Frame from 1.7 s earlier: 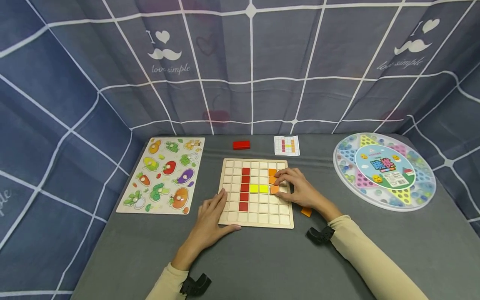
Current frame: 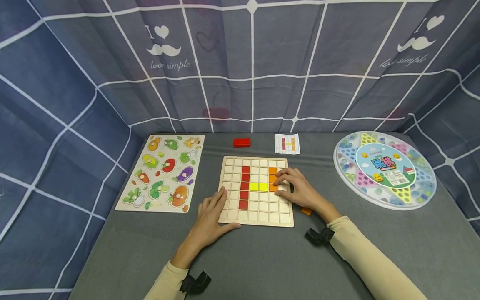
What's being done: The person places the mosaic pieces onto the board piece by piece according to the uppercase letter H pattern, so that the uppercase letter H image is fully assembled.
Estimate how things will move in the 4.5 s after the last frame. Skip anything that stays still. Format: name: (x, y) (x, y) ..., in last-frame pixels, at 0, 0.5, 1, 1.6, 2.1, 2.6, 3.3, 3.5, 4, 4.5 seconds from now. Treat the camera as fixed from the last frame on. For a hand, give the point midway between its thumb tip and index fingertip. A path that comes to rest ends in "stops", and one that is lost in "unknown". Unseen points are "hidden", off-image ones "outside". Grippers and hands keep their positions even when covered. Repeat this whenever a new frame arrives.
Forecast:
orange square tile: (307, 211) (307, 211) (307, 210) (308, 212) (308, 212) (307, 212) (308, 212) (306, 209) (279, 201) (274, 197)
right hand: (275, 191) (299, 201) (308, 214) (310, 216) (309, 216) (309, 215) (309, 215) (307, 213) (280, 204) (273, 201)

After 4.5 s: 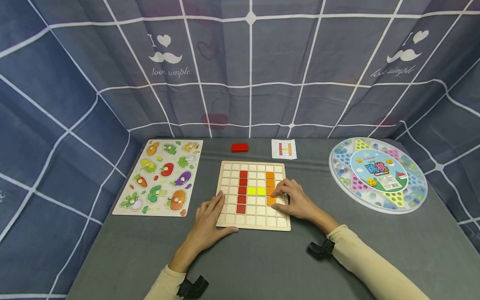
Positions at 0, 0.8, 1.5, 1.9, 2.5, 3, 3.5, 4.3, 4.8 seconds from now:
orange square tile: (304, 203) (304, 203) (304, 203) (304, 203) (306, 204) (306, 205) (303, 202) (272, 210) (271, 210)
right hand: (271, 204) (271, 205) (296, 209) (304, 206) (306, 207) (306, 207) (303, 205) (271, 214) (271, 214)

